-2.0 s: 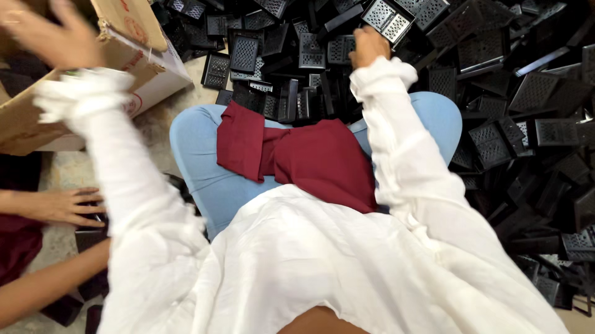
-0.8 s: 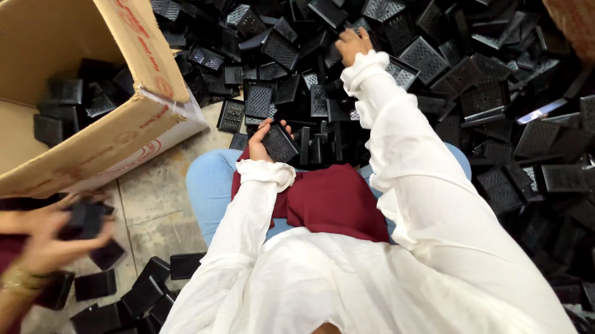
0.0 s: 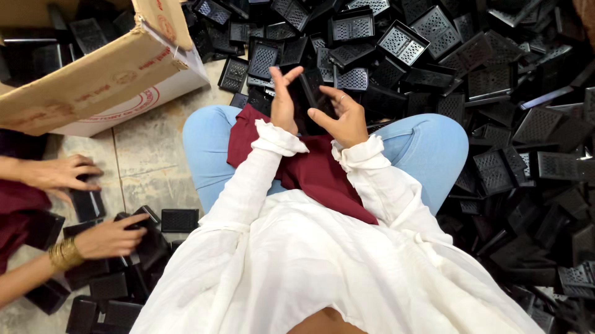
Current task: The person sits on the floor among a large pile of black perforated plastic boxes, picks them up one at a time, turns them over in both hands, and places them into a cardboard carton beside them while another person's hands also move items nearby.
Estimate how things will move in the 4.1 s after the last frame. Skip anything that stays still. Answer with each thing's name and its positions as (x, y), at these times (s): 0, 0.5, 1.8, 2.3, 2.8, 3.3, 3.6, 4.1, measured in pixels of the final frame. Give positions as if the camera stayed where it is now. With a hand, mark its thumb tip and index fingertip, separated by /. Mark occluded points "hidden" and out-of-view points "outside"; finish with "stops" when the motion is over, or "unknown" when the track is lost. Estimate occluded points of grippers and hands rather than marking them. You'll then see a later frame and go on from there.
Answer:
black plastic box lid: hidden hidden (395, 41) (295, 95) (277, 113) (275, 123) (273, 126) (282, 119)
left hand: (278, 75)/(302, 72) (297, 80)/(301, 68) (150, 16)/outside (285, 73)/(282, 59) (267, 88)/(273, 86) (268, 98)/(277, 98) (265, 102)/(275, 102) (278, 93)/(285, 94)
right hand: (311, 114)/(320, 88) (303, 123)/(311, 98) (397, 56)/(400, 51) (393, 81)/(401, 74) (411, 52)/(437, 16) (546, 3)/(554, 26) outside (401, 35)/(412, 23)

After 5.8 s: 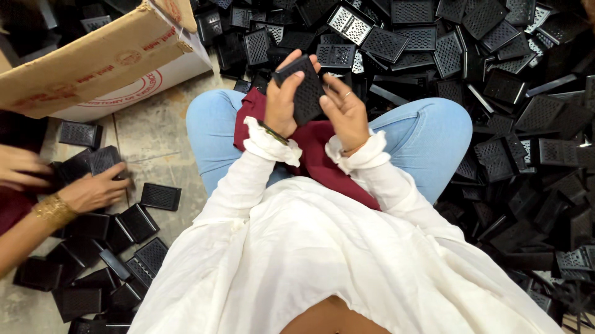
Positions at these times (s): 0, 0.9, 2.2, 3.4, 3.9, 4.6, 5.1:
black perforated plastic box: (336, 57) (327, 55) (321, 80) (296, 82) outside hidden hidden
black plastic box lid: hidden hidden hidden hidden hidden (369, 49) (303, 85)
black perforated box half: hidden hidden hidden hidden hidden (275, 54) (288, 84)
right hand: (322, 100)/(324, 77) (332, 75)/(337, 54) (318, 100)/(336, 73) (323, 92)/(314, 83) (364, 60)/(369, 37) (372, 65)/(379, 40) (304, 100)/(311, 76)

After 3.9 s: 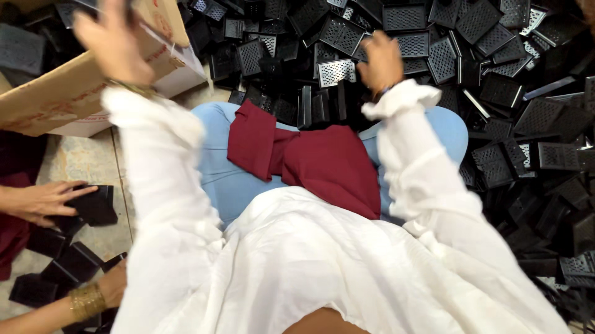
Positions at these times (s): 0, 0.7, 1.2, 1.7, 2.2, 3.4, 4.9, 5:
black plastic box lid: hidden (364, 54) (296, 94) (301, 92) (299, 94) hidden hidden hidden
black perforated box half: hidden (270, 63) (282, 94) (292, 95) (292, 91) hidden hidden hidden
black perforated plastic box: (337, 72) (337, 72) (337, 72) (337, 72) (337, 72) (323, 76) (295, 94) (298, 95)
left hand: outside/(104, 4) (289, 58)/(251, 37) (250, 68)/(286, 60) (263, 66)/(294, 59) (301, 76)/(298, 60) (137, 8)/outside (255, 67)/(286, 62) (268, 70)/(294, 65)
right hand: (358, 67)/(362, 44) (367, 70)/(374, 45) (298, 110)/(304, 85) (301, 112)/(308, 88) (298, 112)/(304, 88) (334, 87)/(326, 61) (296, 110)/(303, 84) (296, 111)/(302, 85)

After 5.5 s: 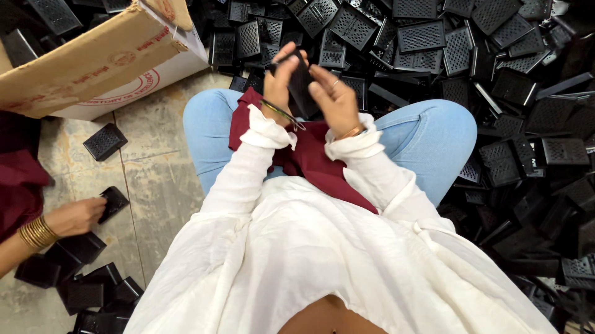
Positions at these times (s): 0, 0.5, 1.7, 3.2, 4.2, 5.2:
black perforated plastic box: (299, 85) (307, 60) hidden hidden hidden hidden
black perforated box half: hidden hidden hidden (297, 83) (298, 100) (303, 85)
black plastic box lid: hidden hidden hidden (370, 58) (309, 98) (298, 87)
left hand: (291, 58)/(293, 43) (307, 86)/(306, 78) outside (261, 63)/(299, 62) (273, 75)/(297, 62) (294, 76)/(307, 76)
right hand: (310, 90)/(310, 71) (329, 81)/(323, 75) (393, 40)/(396, 33) (358, 74)/(366, 52) (304, 113)/(312, 90) (324, 98)/(316, 92)

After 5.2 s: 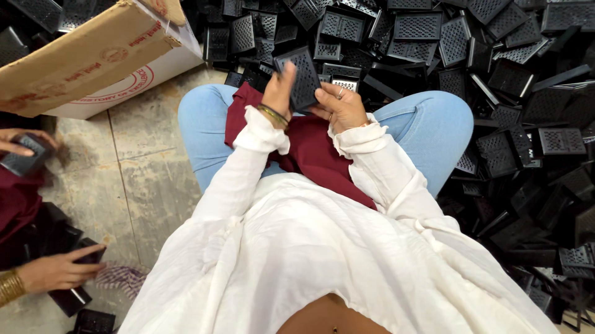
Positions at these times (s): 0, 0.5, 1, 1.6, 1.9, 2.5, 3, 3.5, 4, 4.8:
black plastic box lid: hidden (340, 26) (326, 29) (278, 93) (280, 100) (313, 67) (300, 84) (298, 84) (297, 87) (302, 90)
black perforated box half: hidden hidden hidden hidden hidden (322, 81) (294, 89) hidden hidden (294, 93)
left hand: (290, 70)/(304, 70) outside unknown
right hand: (321, 93)/(313, 86) (344, 44)/(344, 29) (327, 48)/(330, 40) (355, 40)/(350, 23) (351, 38)/(349, 33) (313, 97)/(332, 71) (296, 108)/(304, 82) (298, 113)/(305, 80) (299, 117)/(304, 84) (300, 110)/(308, 81)

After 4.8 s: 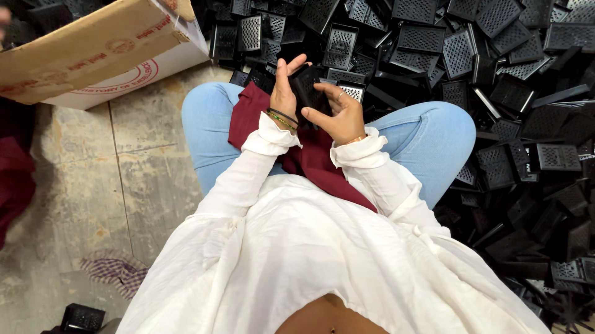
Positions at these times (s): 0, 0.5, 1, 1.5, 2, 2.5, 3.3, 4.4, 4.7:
black plastic box lid: (308, 93) (308, 96) (292, 83) outside hidden hidden hidden hidden hidden
black perforated box half: (300, 96) (301, 99) (299, 82) outside hidden hidden hidden hidden hidden
black plastic box lid: hidden hidden hidden hidden hidden (279, 80) (305, 78) (289, 84) (302, 71)
black perforated box half: hidden hidden hidden hidden hidden hidden (316, 73) (295, 82) (308, 68)
left hand: (277, 64)/(304, 57) (281, 69)/(304, 61) (286, 56)/(299, 47) (193, 2)/(170, 13) outside (270, 63)/(270, 50) (312, 64)/(312, 67) (284, 58)/(293, 44) (311, 78)/(308, 68)
right hand: (306, 112)/(314, 85) (305, 115)/(313, 88) (322, 96)/(312, 91) (338, 79)/(341, 72) (333, 60)/(344, 61) (364, 60)/(368, 47) (316, 92)/(332, 69) (319, 95)/(312, 85) (329, 89)/(326, 80)

